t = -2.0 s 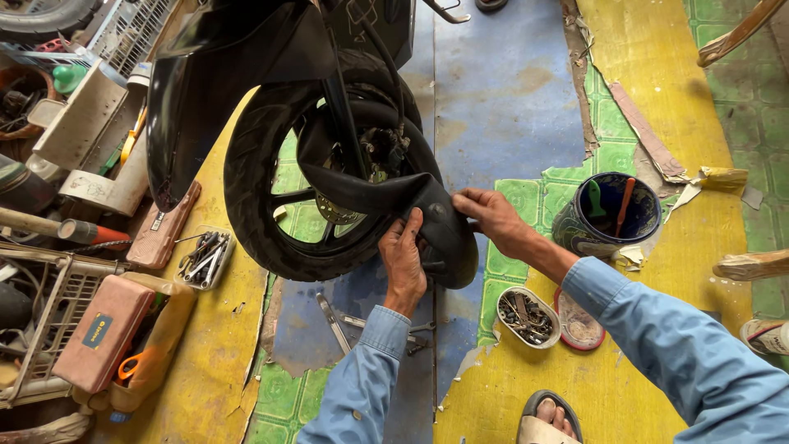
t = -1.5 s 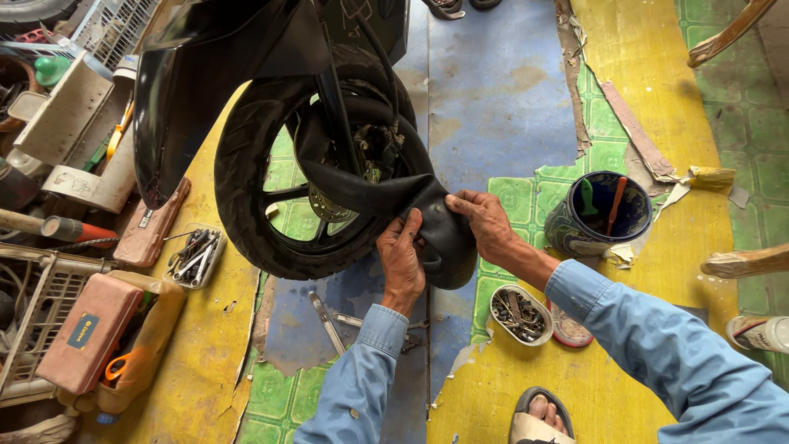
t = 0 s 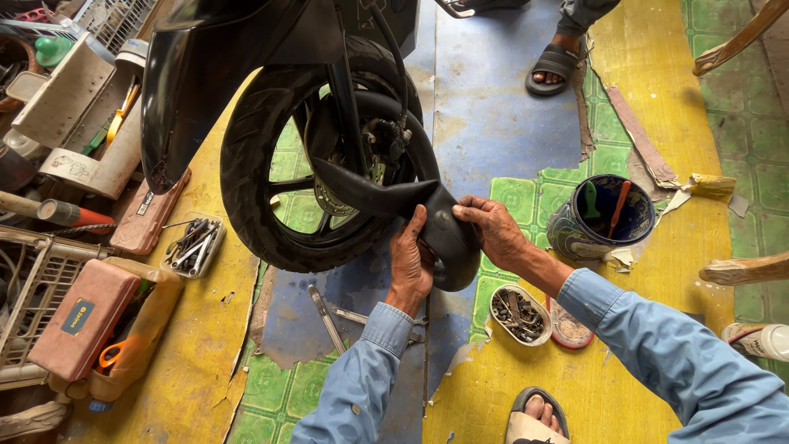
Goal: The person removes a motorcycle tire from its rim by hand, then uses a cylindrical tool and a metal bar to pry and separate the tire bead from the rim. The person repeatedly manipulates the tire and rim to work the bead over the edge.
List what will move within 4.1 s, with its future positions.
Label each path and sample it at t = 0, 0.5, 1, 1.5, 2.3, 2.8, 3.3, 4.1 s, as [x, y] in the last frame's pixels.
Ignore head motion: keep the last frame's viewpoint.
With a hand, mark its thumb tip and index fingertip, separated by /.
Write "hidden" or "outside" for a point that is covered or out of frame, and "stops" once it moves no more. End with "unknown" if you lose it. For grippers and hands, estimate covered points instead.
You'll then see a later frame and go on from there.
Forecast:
black rubber inner tube: [413, 200] [400, 203] [398, 203] [396, 203] [394, 203] [395, 197] [392, 196] [387, 204]
left hand: [418, 212]/[424, 211] [408, 207]/[408, 204] [404, 207]/[404, 204] [402, 207]/[401, 204] [405, 204]/[409, 202] [410, 206]/[419, 216] [412, 209]/[417, 199] [403, 211]/[409, 210]
right hand: [457, 210]/[453, 211] [447, 223]/[442, 225] [445, 227]/[438, 227] [444, 232]/[438, 210] [440, 231]/[440, 212] [428, 252]/[441, 197] [432, 242]/[433, 210] [420, 249]/[428, 218]

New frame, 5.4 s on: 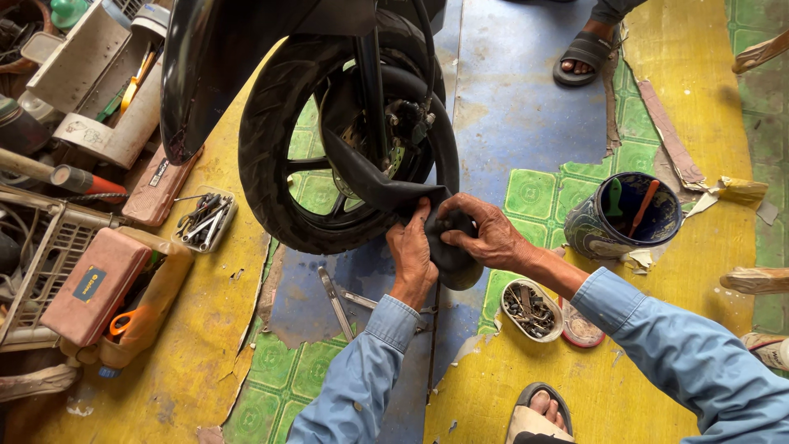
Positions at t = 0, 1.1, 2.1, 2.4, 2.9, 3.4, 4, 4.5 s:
black rubber inner tube: [404, 197] [401, 193] [397, 199] [392, 201] [397, 201] [395, 215] [396, 215] [380, 234]
left hand: [423, 201]/[424, 197] [416, 199]/[427, 199] [409, 201]/[427, 223] [407, 209]/[425, 214] [412, 211]/[420, 213] [393, 222]/[409, 247] [414, 244]/[414, 234] [393, 257]/[397, 256]
right hand: [445, 239]/[441, 219] [455, 216]/[457, 221] [451, 235]/[437, 215] [445, 242]/[439, 233] [443, 242]/[444, 224] [419, 227]/[412, 228] [421, 216]/[416, 223] [398, 246]/[395, 245]

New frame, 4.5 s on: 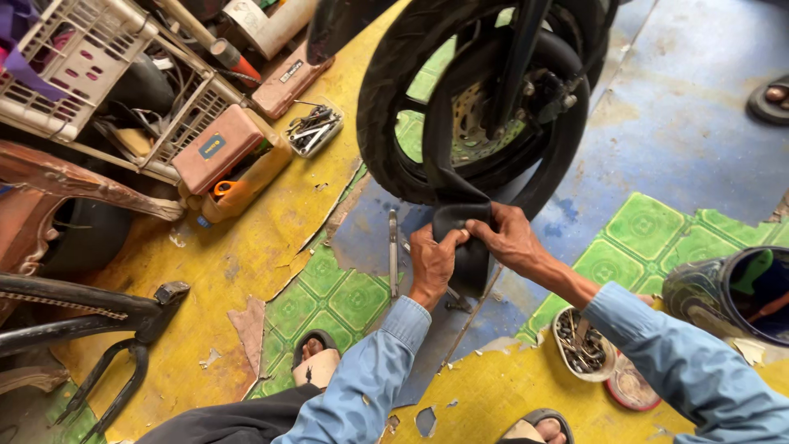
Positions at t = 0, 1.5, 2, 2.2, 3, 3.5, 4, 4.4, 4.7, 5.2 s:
black rubber inner tube: [459, 203] [405, 178] [425, 195] [413, 196] [381, 195] [373, 189] [362, 194] [370, 196] [397, 196] [403, 181]
pink tool case with dark blue label: [218, 148] [218, 148] [219, 144] [241, 145] [274, 244] [257, 237] stops
left hand: [463, 231]/[466, 232] [430, 183]/[441, 212] [301, 169]/[276, 125] [267, 187]/[241, 136] [286, 276]/[278, 232] [381, 240]/[360, 167] [387, 196]/[407, 187] [394, 189]/[415, 198] [403, 192]/[423, 200] [467, 246]/[424, 184]
right hand: [471, 222]/[468, 220] [472, 209]/[483, 222] [468, 233]/[483, 257] [460, 247]/[478, 252] [460, 220]/[480, 189] [439, 166]/[445, 152] [453, 167]/[453, 160] [444, 170]/[448, 155] [457, 162]/[453, 163] [454, 191]/[461, 189]

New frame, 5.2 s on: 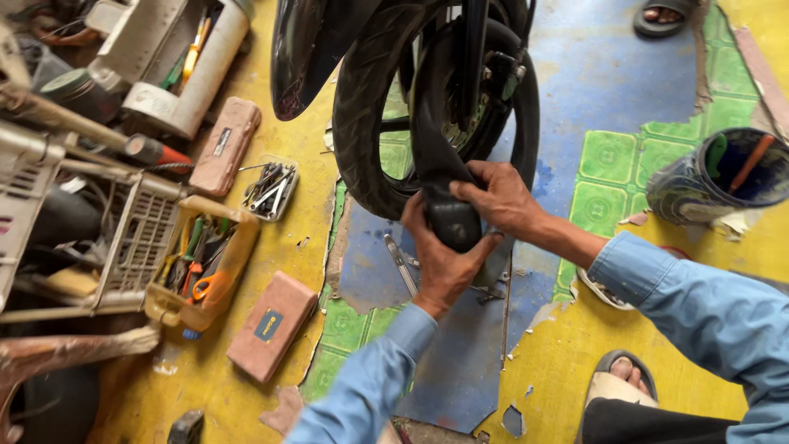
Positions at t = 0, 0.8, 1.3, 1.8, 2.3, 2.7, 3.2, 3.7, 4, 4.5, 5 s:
black rubber inner tube: [444, 191] [412, 184] [472, 181] [516, 169] [417, 202] [415, 189] stops
motorcycle wheel with black tire: [422, 105] [422, 105] [422, 105] [421, 102] [416, 111] [417, 118] [432, 109] [443, 100] [439, 107] [433, 111] [428, 111]
left hand: [491, 233]/[424, 193] [444, 193]/[456, 195] [480, 212]/[490, 212] [408, 215]/[409, 199] [417, 233]/[418, 215] [415, 241]/[415, 220] [418, 229]/[419, 208] [421, 219]/[418, 203] [429, 219]/[419, 214] [424, 226]/[422, 206] [414, 197]/[437, 196]
right hand: [450, 189]/[451, 185] [478, 248]/[482, 223] [536, 225]/[524, 214] [557, 205]/[558, 217] [454, 221]/[440, 203] [464, 216]/[460, 201] [435, 218]/[443, 213] [456, 207]/[457, 196] [430, 226]/[426, 210] [472, 208]/[467, 190] [432, 217]/[437, 209]

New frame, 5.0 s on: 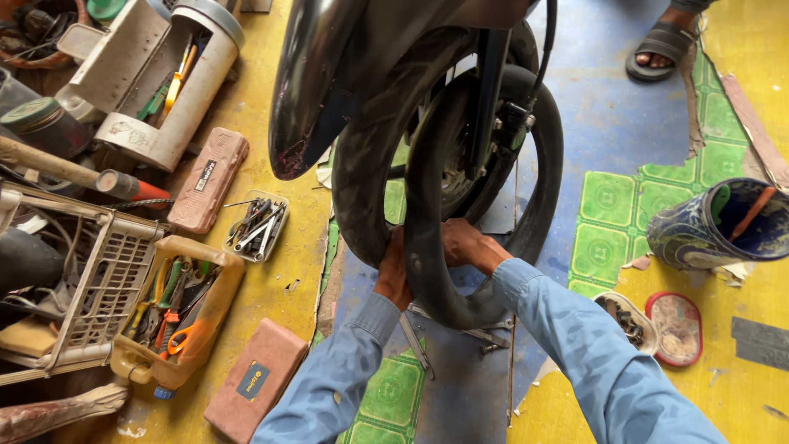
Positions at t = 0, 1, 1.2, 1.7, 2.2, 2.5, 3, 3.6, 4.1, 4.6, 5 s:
black rubber inner tube: [423, 241] [463, 190] [471, 211] [456, 229] [371, 253] [512, 237] [526, 232] [513, 229] [517, 238] [513, 239] [510, 236]
motorcycle wheel with black tire: [425, 148] [443, 137] [453, 142] [422, 152] stops
left hand: [411, 235]/[434, 234] [442, 242]/[440, 232] [454, 248]/[450, 232] [433, 207]/[462, 205] [356, 172]/[393, 190] [513, 233]/[533, 237] [514, 228]/[515, 221] [498, 232]/[494, 223] [508, 251]/[510, 242] [500, 249]/[505, 260] [501, 248]/[506, 259]
right hand: [428, 254]/[433, 245] [486, 193]/[484, 172] [495, 234]/[492, 208] [475, 236]/[473, 230] [484, 270]/[489, 237] [546, 271]/[512, 264] [545, 287]/[537, 287] [508, 278]/[510, 269] [533, 266]/[531, 261] [518, 298]/[526, 283] [515, 299]/[527, 286]

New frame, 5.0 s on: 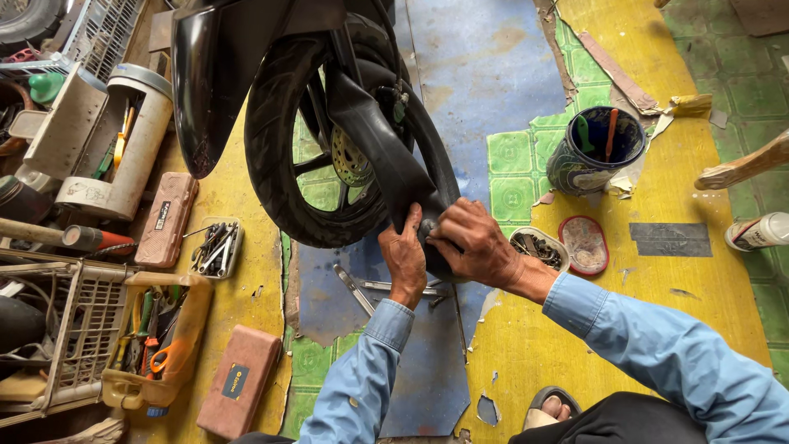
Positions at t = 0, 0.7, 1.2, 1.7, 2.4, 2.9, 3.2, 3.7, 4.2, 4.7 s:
black rubber inner tube: [404, 187] [402, 189] [402, 187] [399, 198] [403, 202] [391, 201] stops
left hand: [415, 206]/[425, 216] [408, 207]/[415, 206] [408, 208]/[420, 209] [411, 215]/[427, 226] [414, 216]/[429, 238] [401, 216]/[426, 235] [399, 215]/[422, 234] [392, 214]/[417, 231] [389, 215]/[413, 225] [396, 217]/[420, 232]
right hand: [430, 242]/[435, 228] [424, 227]/[432, 204] [428, 234]/[423, 225] [423, 225]/[430, 227] [424, 217]/[430, 231] [417, 230]/[421, 229] [417, 229]/[421, 229] [411, 225]/[418, 229] [412, 236]/[411, 228] [411, 229]/[420, 236]

